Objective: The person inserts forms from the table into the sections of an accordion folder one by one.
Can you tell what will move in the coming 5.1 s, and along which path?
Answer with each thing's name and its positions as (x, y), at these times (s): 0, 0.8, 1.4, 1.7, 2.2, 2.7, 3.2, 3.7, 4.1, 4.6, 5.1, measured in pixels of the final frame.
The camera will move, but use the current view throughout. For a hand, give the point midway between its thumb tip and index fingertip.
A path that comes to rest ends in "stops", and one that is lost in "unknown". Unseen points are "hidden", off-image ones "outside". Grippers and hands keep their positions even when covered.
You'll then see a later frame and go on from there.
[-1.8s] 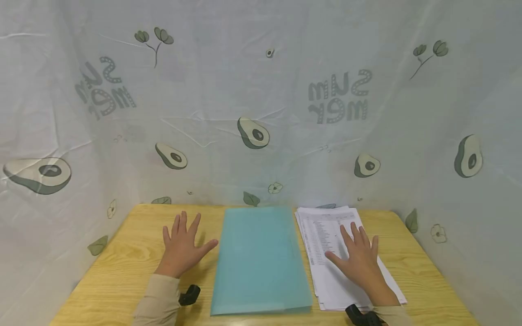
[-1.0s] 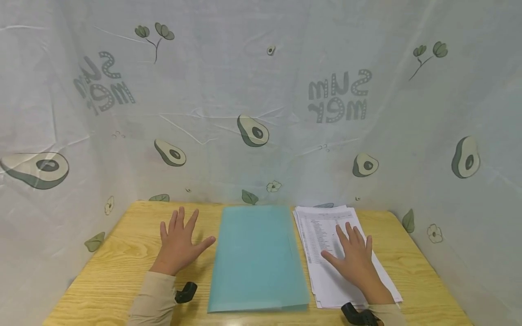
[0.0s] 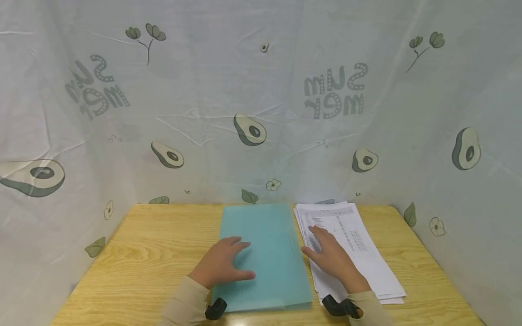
translucent blue accordion folder: (261, 254) (261, 254) (257, 249) stops
left hand: (258, 259) (277, 288) (274, 286) (275, 285) (280, 278) (299, 275) (291, 274) (286, 260) (288, 262) (280, 253) (273, 245)
right hand: (312, 238) (304, 252) (301, 256) (299, 256) (297, 253) (299, 244) (302, 250) (300, 274) stops

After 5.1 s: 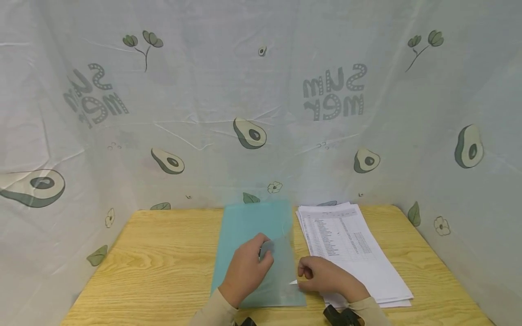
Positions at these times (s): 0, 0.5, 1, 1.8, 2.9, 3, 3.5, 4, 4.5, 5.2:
left hand: (275, 249) (280, 250) (281, 242) (270, 236) (262, 232) (257, 226) (242, 230) (248, 239) (235, 238) (227, 231)
right hand: (304, 281) (299, 272) (300, 272) (299, 271) (299, 271) (299, 271) (298, 271) (297, 271) (296, 271) (291, 268)

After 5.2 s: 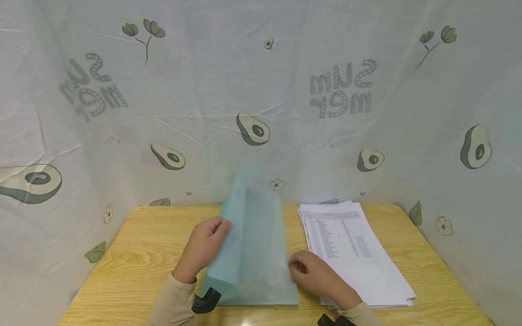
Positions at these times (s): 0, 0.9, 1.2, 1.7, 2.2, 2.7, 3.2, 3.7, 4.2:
left hand: (230, 230) (235, 231) (235, 230) (238, 227) (245, 235) (235, 215) stops
right hand: (294, 267) (296, 278) (295, 280) (292, 277) (292, 275) (292, 272) (294, 275) (295, 277) (337, 245)

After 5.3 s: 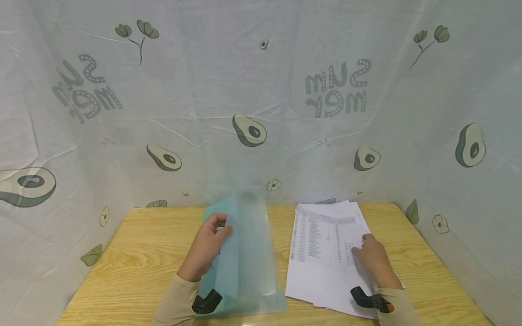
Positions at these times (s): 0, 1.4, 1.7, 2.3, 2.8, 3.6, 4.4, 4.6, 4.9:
white printed form: (328, 255) (325, 235) (325, 234) (321, 234) (330, 227) (323, 226) (286, 233) (280, 235) (269, 237)
right hand: (365, 244) (363, 222) (363, 219) (360, 219) (367, 216) (357, 216) (320, 214) (312, 215) (300, 217)

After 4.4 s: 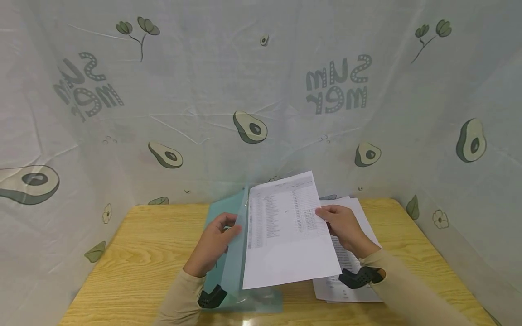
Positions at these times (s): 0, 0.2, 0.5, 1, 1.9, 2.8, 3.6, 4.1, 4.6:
white printed form: (287, 229) (281, 231) (271, 233) (259, 238) (251, 243) stops
white printed form: (349, 257) (349, 257) (349, 257) (349, 257) (349, 257) (349, 257) (349, 257) (349, 257) (339, 249)
right hand: (321, 210) (313, 211) (301, 213) (279, 217) (268, 225) (276, 224) (333, 230) (352, 235) (365, 243)

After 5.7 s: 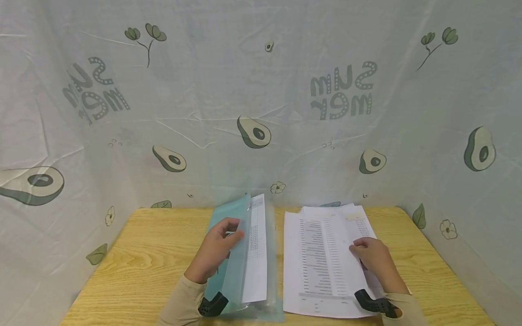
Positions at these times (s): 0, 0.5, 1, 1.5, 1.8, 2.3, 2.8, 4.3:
white printed form: (321, 259) (318, 257) (322, 239) (326, 233) (328, 233) (332, 225) (324, 224) (291, 258)
right hand: (358, 246) (353, 244) (359, 230) (364, 224) (366, 224) (372, 221) (361, 217) (327, 243)

